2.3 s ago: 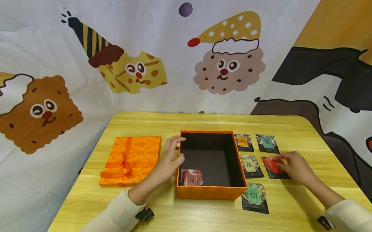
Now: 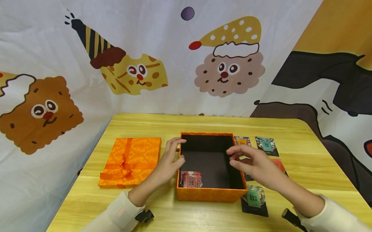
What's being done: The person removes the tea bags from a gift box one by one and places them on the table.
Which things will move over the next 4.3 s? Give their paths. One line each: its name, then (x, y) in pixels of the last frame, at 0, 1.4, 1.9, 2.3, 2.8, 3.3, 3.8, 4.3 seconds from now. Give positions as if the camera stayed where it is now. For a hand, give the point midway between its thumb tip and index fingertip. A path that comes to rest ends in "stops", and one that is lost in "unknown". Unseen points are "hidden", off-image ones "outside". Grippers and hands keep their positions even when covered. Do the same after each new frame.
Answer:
pink and black tea bag: (191, 180) (191, 180) (191, 180) (188, 180) (189, 177) (194, 165) (197, 160) (200, 163)
right hand: (231, 159) (192, 164) (192, 185) (196, 189) (197, 177) (195, 159) (194, 158) (198, 158)

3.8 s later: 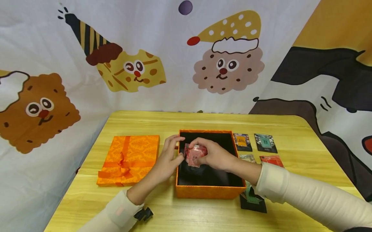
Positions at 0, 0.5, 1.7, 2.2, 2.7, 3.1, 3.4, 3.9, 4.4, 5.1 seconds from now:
pink and black tea bag: (195, 159) (199, 161) (229, 156) (250, 158) (269, 163) (277, 171) (282, 179) (286, 198) (285, 201) (286, 202)
right hand: (193, 156) (196, 156) (224, 144) (246, 143) (264, 148) (272, 157) (275, 168) (280, 185) (280, 188) (266, 168)

